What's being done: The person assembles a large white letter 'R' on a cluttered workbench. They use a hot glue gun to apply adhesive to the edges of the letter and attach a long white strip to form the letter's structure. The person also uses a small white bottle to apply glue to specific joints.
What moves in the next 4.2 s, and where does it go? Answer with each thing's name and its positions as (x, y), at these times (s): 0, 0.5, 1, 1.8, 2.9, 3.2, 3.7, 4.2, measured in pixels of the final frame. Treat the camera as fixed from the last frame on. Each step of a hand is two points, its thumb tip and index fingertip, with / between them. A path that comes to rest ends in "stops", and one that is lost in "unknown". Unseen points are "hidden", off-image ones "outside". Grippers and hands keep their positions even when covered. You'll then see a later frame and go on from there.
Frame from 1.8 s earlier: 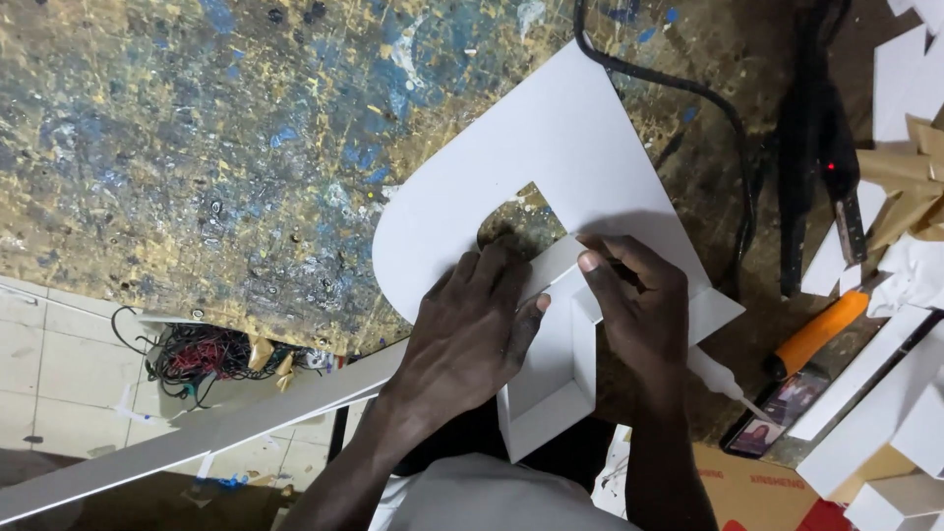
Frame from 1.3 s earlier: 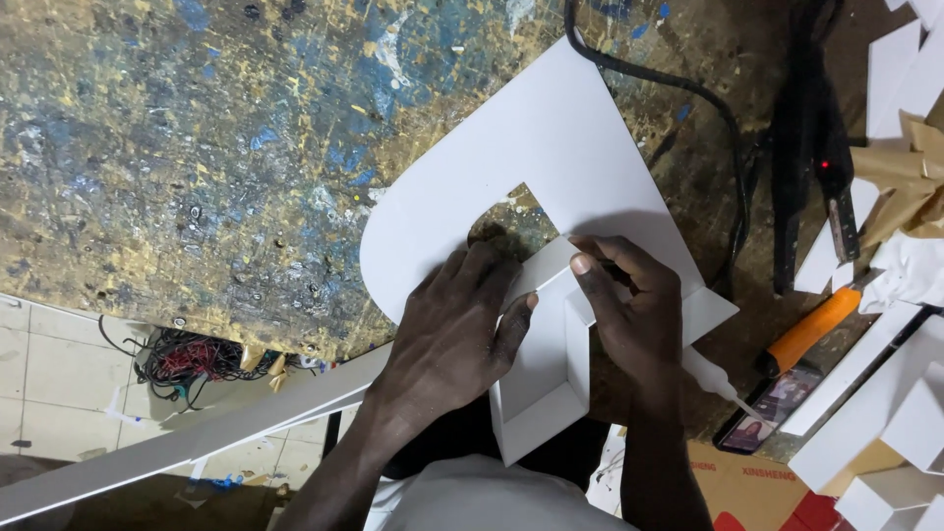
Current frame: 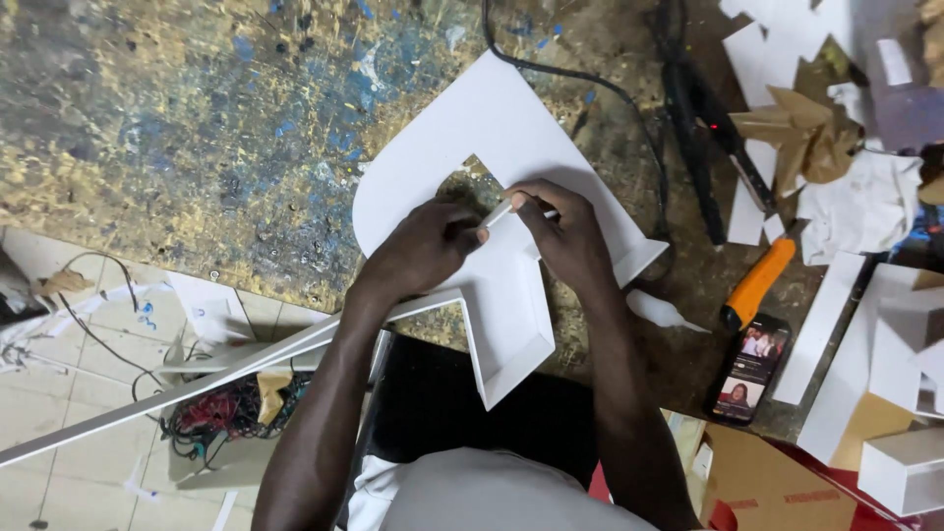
large white letter R: (519, 170) (509, 245) (507, 248) (505, 248) (499, 253) (504, 257) (521, 179) (519, 176)
long white strip: (347, 317) (350, 318) (340, 319) (340, 318) (338, 324) (329, 332) (315, 296) (320, 210)
left hand: (486, 233)/(489, 228) (486, 228)/(487, 228) (486, 224)/(487, 220) (486, 225)/(487, 223) (489, 231)/(491, 220) (482, 246)/(483, 226) (394, 283)/(438, 254) (401, 235)/(422, 236)
right hand: (517, 194)/(505, 195) (516, 195)/(500, 193) (517, 196)/(501, 191) (506, 194)/(502, 211) (514, 220)/(483, 217) (517, 218)/(481, 216) (520, 215)/(485, 216) (523, 209)/(487, 218)

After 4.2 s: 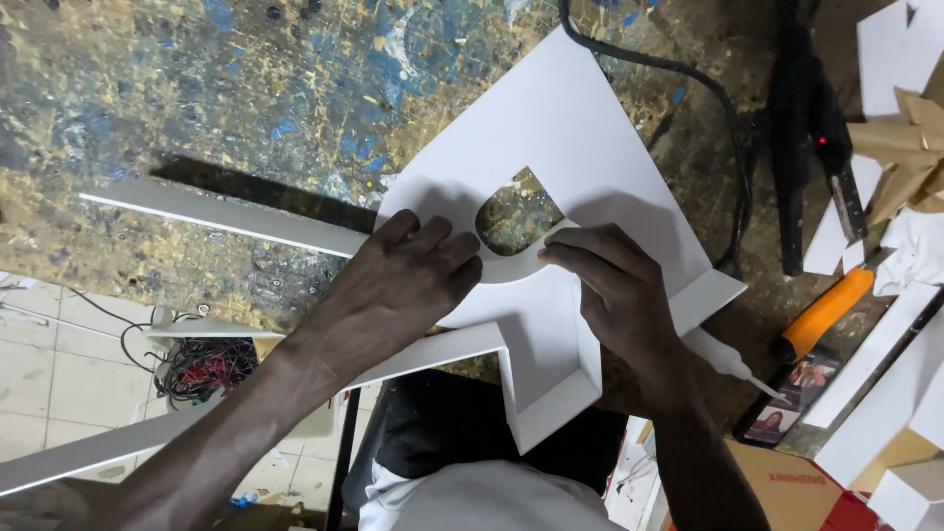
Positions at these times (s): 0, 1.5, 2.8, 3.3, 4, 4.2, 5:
large white letter R: (583, 207) (593, 213) (598, 209) (599, 213) (553, 252) (567, 226) (573, 220)
long white strip: (332, 240) (332, 171) (358, 157) (373, 160) (374, 167) (369, 163) (377, 165)
left hand: (430, 267)/(456, 269) (485, 258)/(491, 257) (477, 252)/(495, 242) (474, 252)/(505, 249) (447, 253)/(487, 241) (437, 255)/(484, 237) (440, 254)/(480, 229)
right hand: (584, 249)/(539, 257) (587, 264)/(544, 256) (590, 270)/(545, 255) (582, 264)/(545, 252) (587, 214)/(573, 185) (638, 210)/(627, 173) (714, 373)/(727, 346)

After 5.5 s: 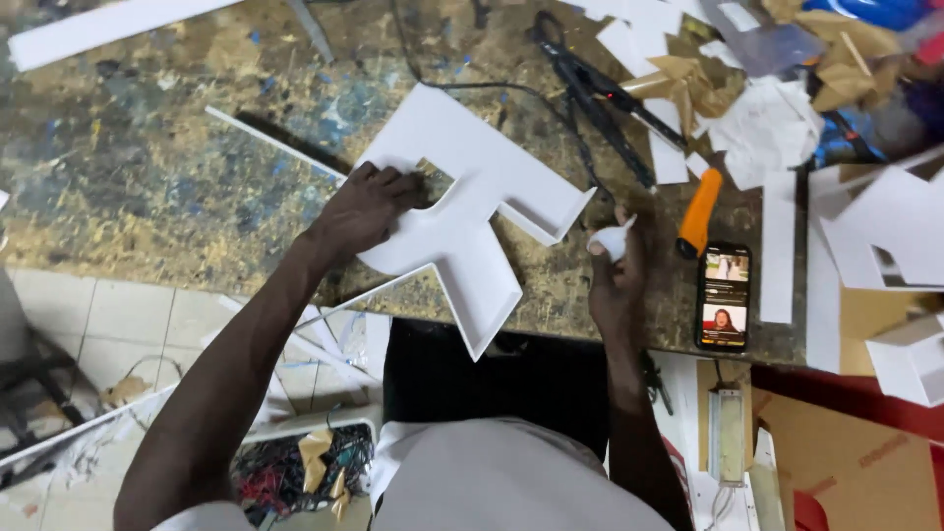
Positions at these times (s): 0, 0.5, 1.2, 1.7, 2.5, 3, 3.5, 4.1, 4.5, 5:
long white strip: (327, 171) (332, 171) (334, 167) (329, 166) (333, 167) (328, 168) (333, 190) (319, 224) (324, 247) (324, 246)
small white glue bottle: (612, 239) (450, 235) (440, 236) (463, 230) (463, 234) (477, 237) (486, 242) (516, 219) (516, 190) (520, 144)
left hand: (395, 227)/(418, 203) (393, 226)/(422, 203) (393, 222)/(422, 201) (393, 223)/(418, 202) (392, 226)/(422, 200) (393, 227)/(419, 203) (399, 233)/(412, 218) (390, 256)/(413, 226) stops
right hand: (589, 246)/(601, 218) (462, 241)/(442, 235) (456, 242)/(433, 242) (479, 233)/(455, 231) (463, 236)/(461, 234) (474, 247)/(477, 219) (485, 253)/(484, 225) (507, 229)/(516, 205) (516, 200)/(521, 177) (508, 160)/(523, 137)

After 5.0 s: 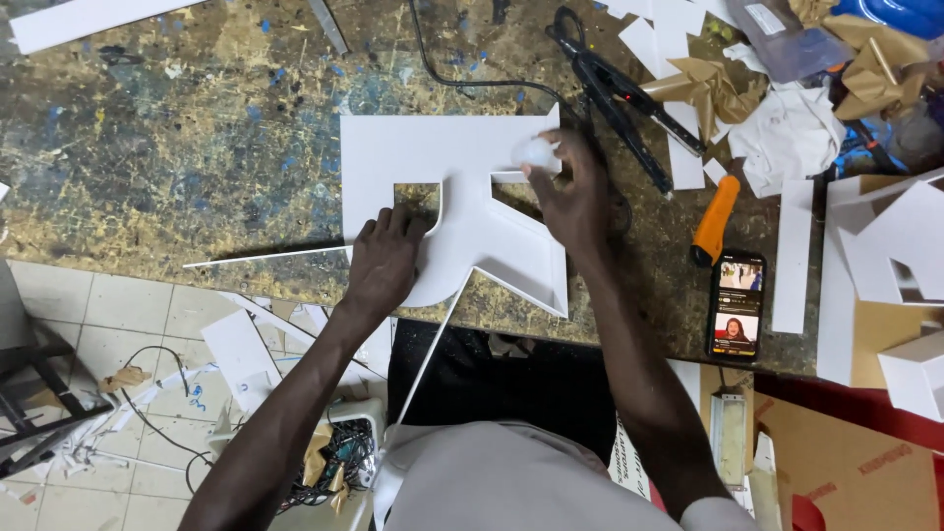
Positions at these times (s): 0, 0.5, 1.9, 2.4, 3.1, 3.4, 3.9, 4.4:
large white letter R: (465, 189) (464, 188) (453, 172) (453, 158) (459, 160) (461, 161) stops
long white strip: (332, 249) (334, 251) (317, 211) (350, 164) (372, 147) (383, 144) (402, 139) (408, 138)
small white glue bottle: (537, 152) (513, 138) (525, 148) stops
left hand: (404, 258)/(422, 232) (408, 259)/(422, 236) (347, 242)/(344, 222) (370, 194)/(339, 161) (383, 187)/(367, 150) (386, 184)/(379, 148) (394, 181)/(397, 152) (396, 180)/(401, 148)
right hand: (523, 168)/(540, 144) (530, 158)/(534, 119) (448, 240)/(414, 237) (448, 230)/(409, 228) (455, 245)/(402, 194) (451, 237)/(400, 194) stops

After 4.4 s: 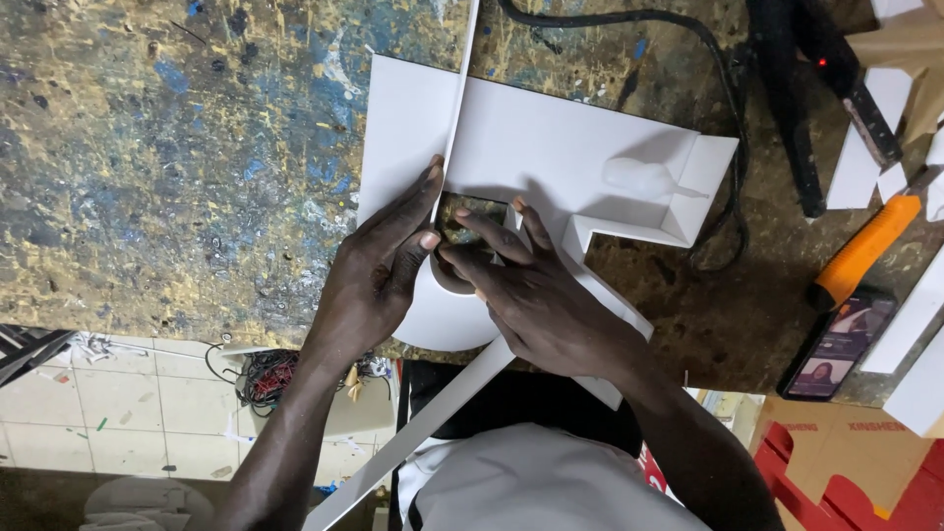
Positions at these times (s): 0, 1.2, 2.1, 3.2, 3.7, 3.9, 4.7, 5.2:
large white letter R: (543, 207) (545, 204) (547, 202) (547, 203) (549, 204) (548, 204) (542, 232) (542, 241)
long white strip: (448, 148) (432, 144) (404, 149) (405, 156) (401, 149) (400, 151) (395, 172) (397, 190)
small white glue bottle: (637, 176) (637, 176) (637, 176) (637, 176) (637, 176) (637, 176) (644, 192) (497, 372)
left hand: (434, 237)/(440, 175) (426, 235)/(424, 170) (414, 239)/(400, 182) (432, 253)/(399, 191) (428, 257)/(398, 197) stops
right hand: (507, 295)/(434, 241) (473, 295)/(444, 234) (472, 274)/(443, 229) (470, 273)/(441, 225) (471, 272)/(439, 229) (473, 280)/(440, 236) (627, 213)/(637, 162) (503, 361)/(489, 369)

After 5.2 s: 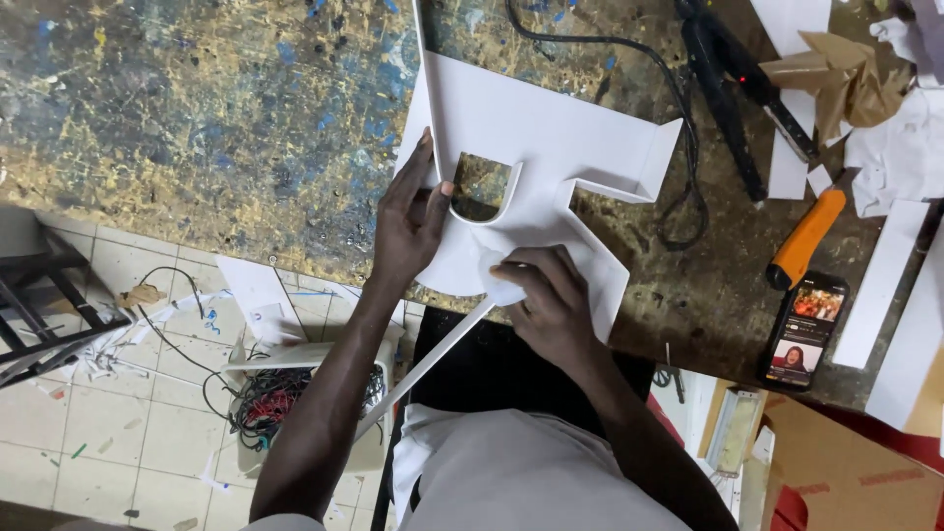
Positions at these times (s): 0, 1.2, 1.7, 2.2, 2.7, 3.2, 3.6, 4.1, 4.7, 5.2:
large white letter R: (540, 177) (542, 177) (542, 176) (541, 174) (541, 170) (540, 157) (542, 156) (545, 153) (546, 156) (547, 146)
long white strip: (435, 125) (436, 124) (438, 125) (437, 124) (436, 121) (435, 114) (443, 114) (456, 112) (474, 108) (476, 97)
small white glue bottle: (499, 277) (481, 275) (494, 267) (608, 227) (600, 134) (602, 113) stops
left hand: (448, 184)/(430, 138) (450, 186)/(434, 140) (447, 186)/(432, 140) (446, 185)/(431, 138) (446, 185)/(431, 135) (445, 187)/(429, 137) (446, 185)/(436, 136) (449, 173)/(452, 132) (453, 170)/(469, 126) (455, 169)/(469, 128)
right hand: (504, 277)/(492, 270) (492, 272)/(476, 276) (508, 271)/(492, 275) (595, 244)/(630, 229) (591, 148)/(603, 120) (485, 208)/(477, 199) (461, 223)/(450, 194) (460, 223)/(454, 204) (460, 225)/(471, 227) (459, 218)/(496, 183)

